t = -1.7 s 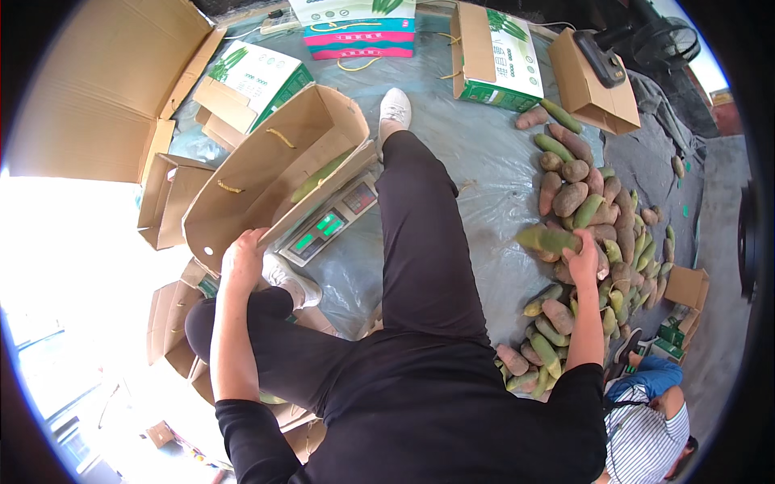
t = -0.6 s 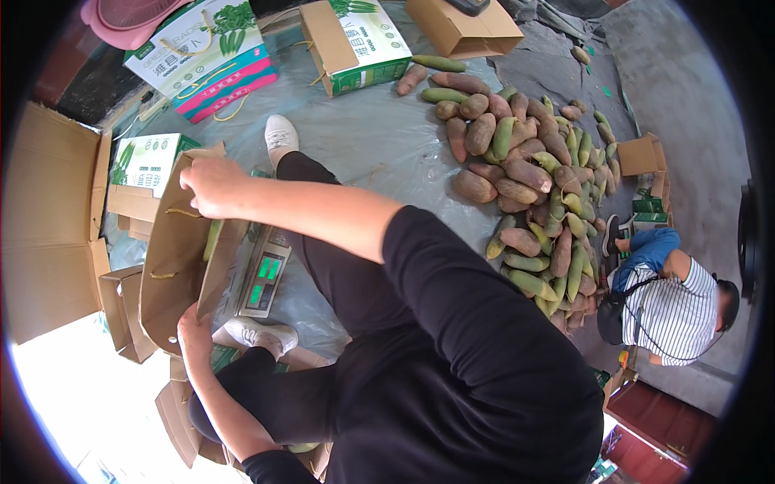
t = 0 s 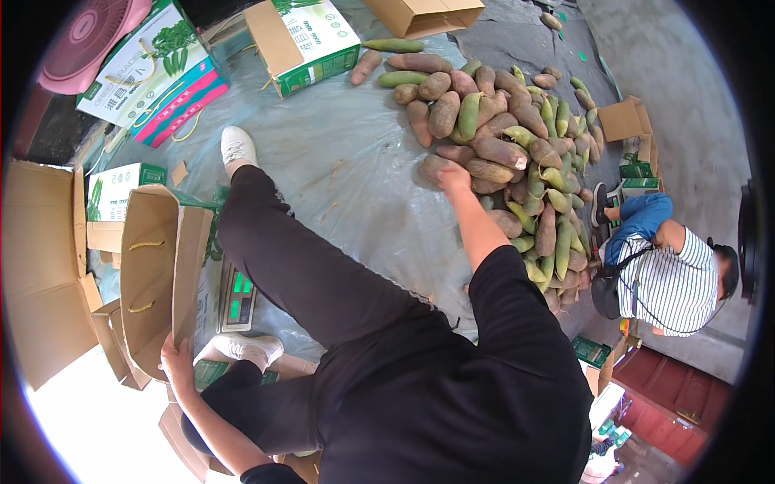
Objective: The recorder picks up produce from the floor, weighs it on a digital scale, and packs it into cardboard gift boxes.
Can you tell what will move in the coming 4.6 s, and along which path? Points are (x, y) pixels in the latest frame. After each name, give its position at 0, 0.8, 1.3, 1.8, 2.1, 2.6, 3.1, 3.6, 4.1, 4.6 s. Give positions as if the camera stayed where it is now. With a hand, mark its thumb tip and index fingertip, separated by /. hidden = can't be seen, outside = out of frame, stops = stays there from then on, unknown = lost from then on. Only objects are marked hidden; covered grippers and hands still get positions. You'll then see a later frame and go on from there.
tan-brown radish: (489, 171) (471, 170) (469, 175) (427, 167) (276, 123) (160, 314) (164, 302) stops
pinkish radish: (504, 223) (504, 223) (504, 223) (504, 223) (504, 223) (504, 223) (504, 223) (429, 219) (430, 215) (411, 205)
open gift box with yellow handles: (163, 276) (153, 295) (158, 286) (163, 290) (160, 290) (161, 281) (164, 286) (159, 293) stops
right hand: (422, 177)/(424, 173) (486, 170)/(495, 178) (472, 176)/(487, 183) (433, 166)/(452, 164) (303, 128)/(320, 90) (153, 311)/(143, 276) (306, 138)/(308, 120) (431, 199)/(438, 205) (437, 198)/(439, 213) (407, 210)/(420, 206)

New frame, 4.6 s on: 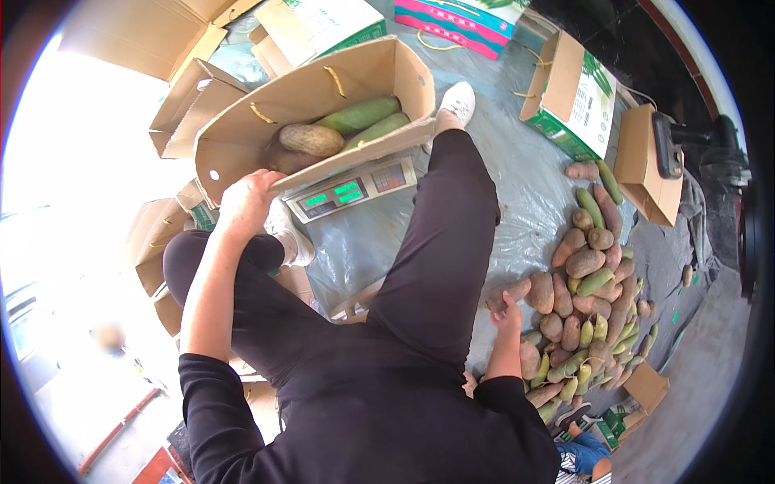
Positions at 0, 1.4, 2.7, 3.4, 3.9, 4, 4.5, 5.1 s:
pinkish radish: (511, 293) (366, 121) (366, 121) (366, 121) (366, 121) (366, 121) (366, 121) hidden
large reddish-brown radish: (528, 359) (528, 359) (528, 359) (528, 359) (527, 354) (528, 353) (571, 254) (327, 116)
left hand: (276, 192)/(283, 180) (264, 192)/(268, 173) (246, 162)/(246, 145) (247, 172)/(247, 159) (257, 170)/(253, 157) (259, 171)/(254, 157) (264, 187)/(261, 177) (264, 188)/(264, 178)
right hand: (505, 292)/(510, 298) (415, 103)/(417, 59) (515, 341)/(520, 332) (507, 353)/(506, 349) (528, 350)/(538, 340) (530, 349)/(543, 338) (593, 281)/(603, 276) (337, 98)/(362, 83)

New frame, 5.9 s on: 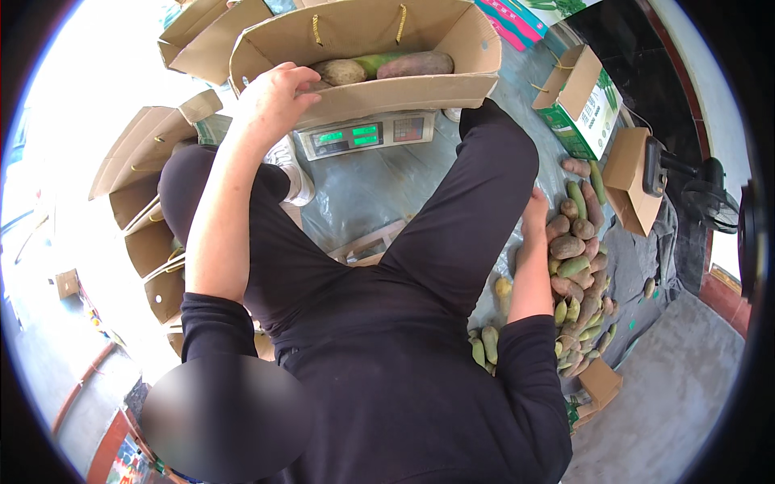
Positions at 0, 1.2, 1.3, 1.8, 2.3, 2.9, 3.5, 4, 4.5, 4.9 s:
yellow-green radish: (504, 290) (504, 290) (504, 290) (504, 290) (504, 290) (510, 296) (502, 300) (512, 299) (563, 195) (507, 33)
open gift box with yellow handles: (363, 63) (387, 66) (373, 61) (376, 59) (376, 59) (376, 59) (376, 59) (376, 59) (371, 61) (367, 63)
left hand: (311, 97)/(313, 79) (296, 92)/(304, 74) (290, 92)/(297, 74) (284, 87)/(290, 71) (282, 81)/(287, 65) (271, 70)/(276, 57) (280, 79)/(284, 62) (294, 84)/(298, 68) (299, 94)/(301, 81) (298, 93)/(302, 80)
right hand: (520, 185)/(518, 182) (449, 229)/(449, 232) (446, 232)/(446, 234) (441, 245)/(440, 245) (477, 270)/(485, 267) (485, 277)/(489, 270) (485, 284)/(486, 279) (522, 293)/(528, 290) (594, 210)/(599, 210) (580, 17)/outside

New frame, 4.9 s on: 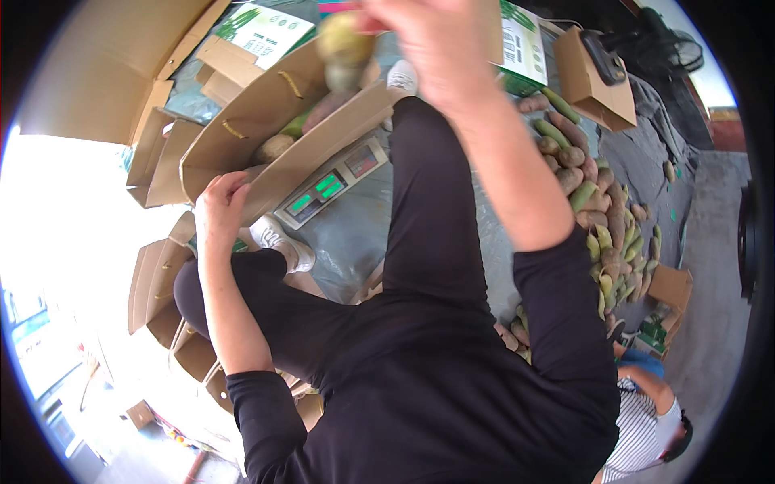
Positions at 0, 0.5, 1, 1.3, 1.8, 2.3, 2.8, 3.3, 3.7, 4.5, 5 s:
yellow-green radish: (345, 51) (340, 112) (340, 112) (340, 112) (340, 112) (340, 112) (340, 112) (340, 112) hidden hidden hidden
left hand: (245, 186)/(244, 173) (247, 186)/(246, 173) (250, 183)/(249, 170) (245, 182)/(245, 167) (215, 178)/(214, 164) (171, 238)/(166, 226) (221, 305)/(214, 296) (257, 316)/(246, 306) (269, 305)/(260, 304) (272, 314)/(269, 315) (259, 413)/(252, 428)
right hand: outside (347, 70)/(347, 52) (485, 185)/(484, 179) (468, 253)/(466, 251) (459, 249)/(455, 248) (458, 251)/(456, 250) (468, 240)/(463, 245) (476, 232)/(468, 235) (502, 169)/(500, 162) (393, 40)/(401, 22) (393, 49)/(397, 32)

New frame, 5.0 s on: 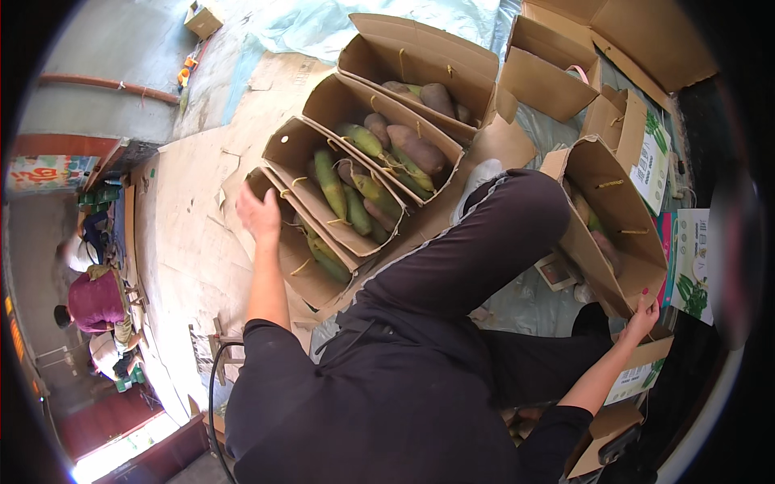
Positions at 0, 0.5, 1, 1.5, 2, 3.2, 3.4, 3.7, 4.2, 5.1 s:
open gift box with yellow handles: (297, 242) (292, 243) (277, 296) (301, 336) stops
open gift box with yellow handles: (335, 190) (335, 190) (335, 190) (335, 190) (332, 195) (307, 280) stops
open gift box with yellow handles: (384, 139) (384, 139) (384, 139) (384, 139) (384, 139) (381, 141) (372, 156) (319, 220) (323, 229) (323, 229)
open gift box with yellow handles: (420, 75) (420, 75) (420, 75) (420, 75) (420, 75) (420, 75) (420, 75) (420, 75) (420, 75) (384, 120)
left hand: (274, 193)/(250, 185) (278, 257)/(273, 261) (260, 311)/(258, 313) (258, 246)/(245, 225) (307, 233)/(309, 233) (358, 170)/(374, 172) (341, 185)/(357, 190) (297, 241)/(313, 241) (350, 179)/(360, 165) (352, 152)/(365, 155)
right hand: (643, 297)/(653, 296) (639, 294)/(649, 293) (644, 292)/(652, 293) (644, 299)/(650, 299) (640, 295)/(644, 296) (637, 301)/(640, 300) stops

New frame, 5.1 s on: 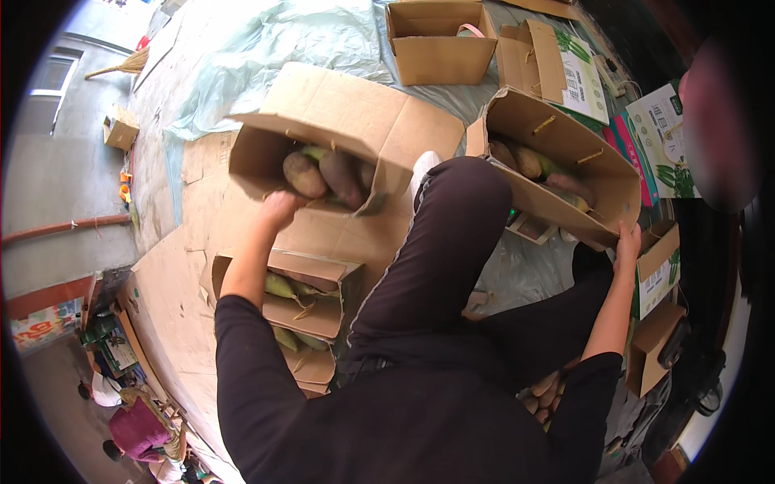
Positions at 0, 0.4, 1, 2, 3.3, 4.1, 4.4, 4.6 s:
open gift box with yellow handles: (555, 167) (551, 166) (565, 167) (418, 105) (307, 157) stops
open gift box with yellow handles: (309, 163) (282, 228) (292, 219) stops
white and green printed gift box: (555, 70) (555, 70) (555, 70) (555, 70) (555, 70) (555, 70) (555, 70) (568, 84)
left hand: (293, 207)/(306, 203) (263, 264)/(277, 257) (475, 133)/(447, 135) (306, 115)/(303, 122) (329, 106)/(331, 99) (546, 100)/(534, 91) (538, 88)/(520, 85) (551, 91)/(539, 88)
right hand: (623, 220)/(626, 215) (618, 217)/(621, 214) (626, 213)/(626, 215) (524, 125)/(534, 130) (553, 193)/(551, 191) (585, 246)/(586, 240) (587, 261)/(590, 253) (588, 264)/(591, 255)

